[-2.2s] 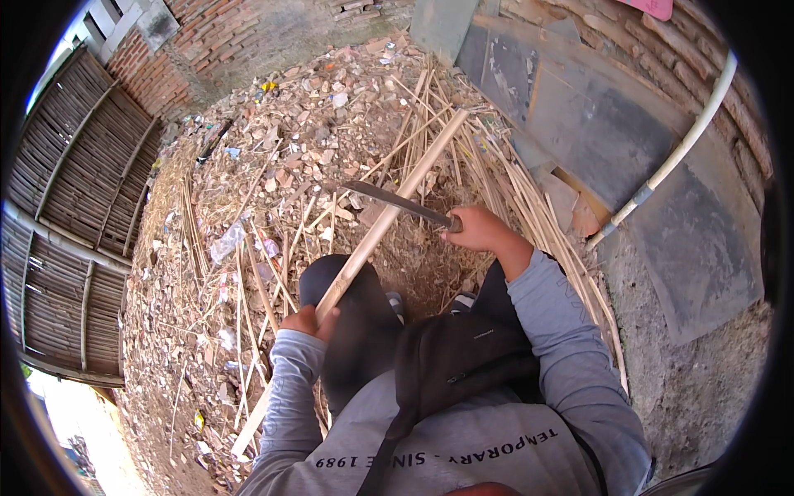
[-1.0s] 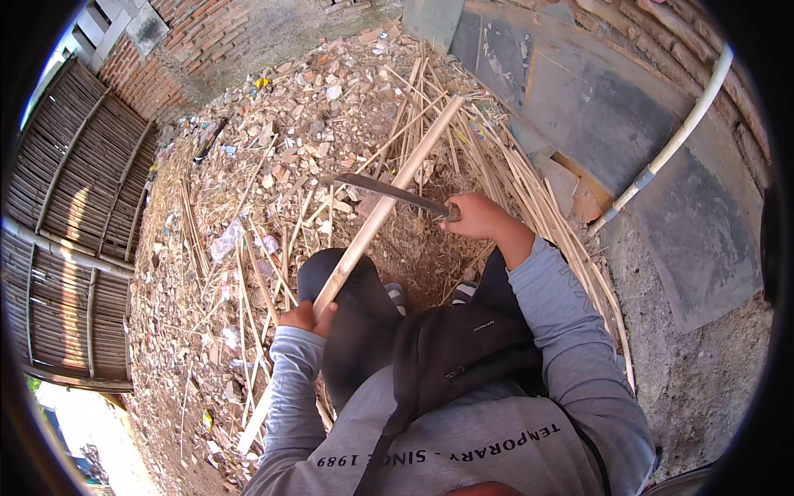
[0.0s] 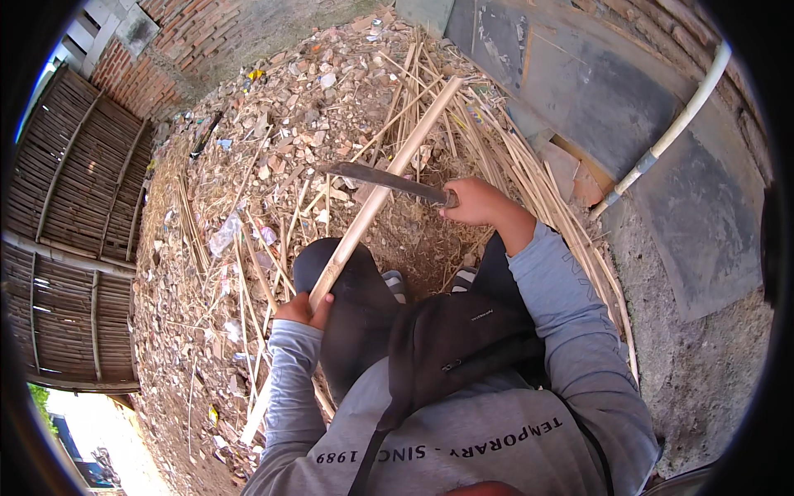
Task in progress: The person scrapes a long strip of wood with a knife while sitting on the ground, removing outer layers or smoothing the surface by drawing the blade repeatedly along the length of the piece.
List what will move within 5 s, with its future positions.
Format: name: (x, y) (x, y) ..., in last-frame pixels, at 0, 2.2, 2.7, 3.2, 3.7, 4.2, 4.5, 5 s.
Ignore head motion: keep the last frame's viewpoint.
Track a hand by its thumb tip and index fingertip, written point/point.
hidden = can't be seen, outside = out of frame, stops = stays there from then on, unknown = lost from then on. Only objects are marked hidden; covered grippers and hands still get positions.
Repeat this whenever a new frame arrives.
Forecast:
long dark knife: (393, 182) (397, 174) (399, 159) (396, 165) (382, 209) (385, 209) (398, 172) (388, 195)
long pale wood strip: (341, 254) (335, 261) (326, 257) (325, 261) (325, 277) (333, 276) stops
left hand: (330, 296)/(307, 311) (314, 325)/(296, 334) (302, 333)/(291, 321) (302, 339)/(294, 340) (302, 351)/(291, 352) (308, 343)/(300, 346) stops
right hand: (442, 215)/(450, 201) (455, 197)/(462, 187) (451, 187)/(463, 180) (452, 190)/(460, 179) (448, 204)/(450, 190) (448, 211)/(449, 198) (453, 204)/(456, 196) (454, 211)/(452, 202)

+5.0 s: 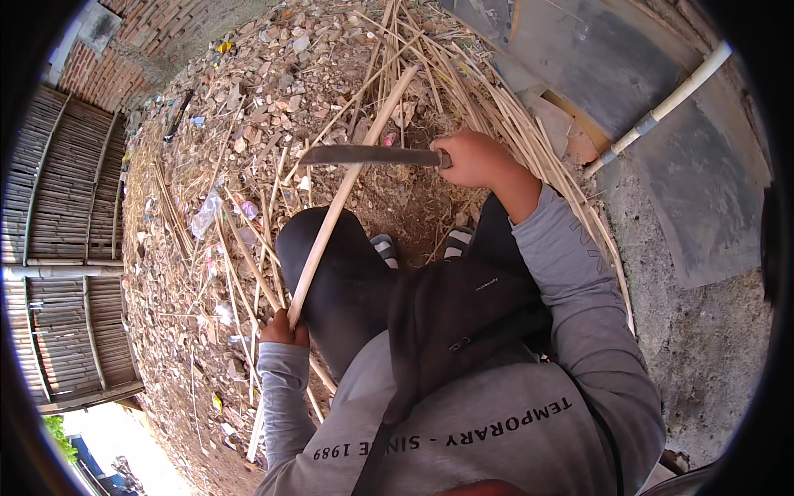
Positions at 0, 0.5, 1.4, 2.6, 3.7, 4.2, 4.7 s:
long dark knife: (375, 155) (375, 170) (382, 140) (377, 149) (390, 133) stops
left hand: (298, 318)/(291, 321) (297, 319)/(289, 317) (300, 307)/(292, 302) stops

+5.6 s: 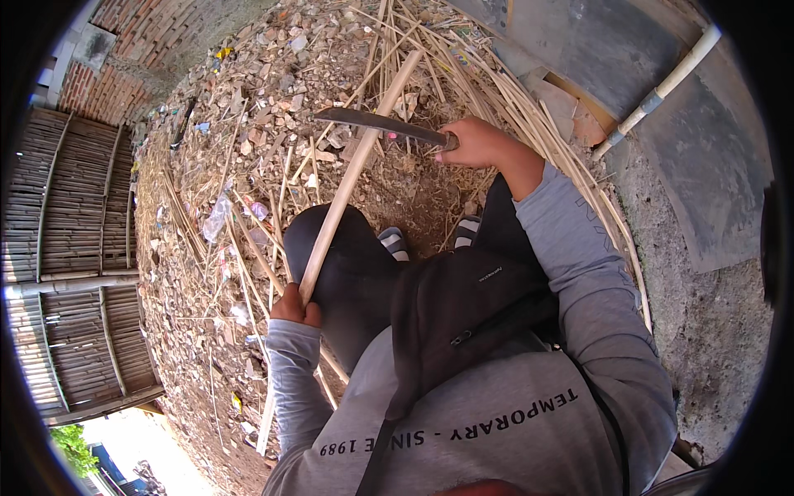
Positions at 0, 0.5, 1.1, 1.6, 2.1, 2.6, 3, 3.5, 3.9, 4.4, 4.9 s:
long dark knife: (386, 123) (386, 122) (385, 127) (394, 119) (401, 101) (383, 137) (391, 116) (385, 137) (387, 127) stops
left hand: (307, 303)/(299, 298) (310, 299)/(301, 299) (320, 288)/(303, 298) (324, 285)/(305, 294) stops

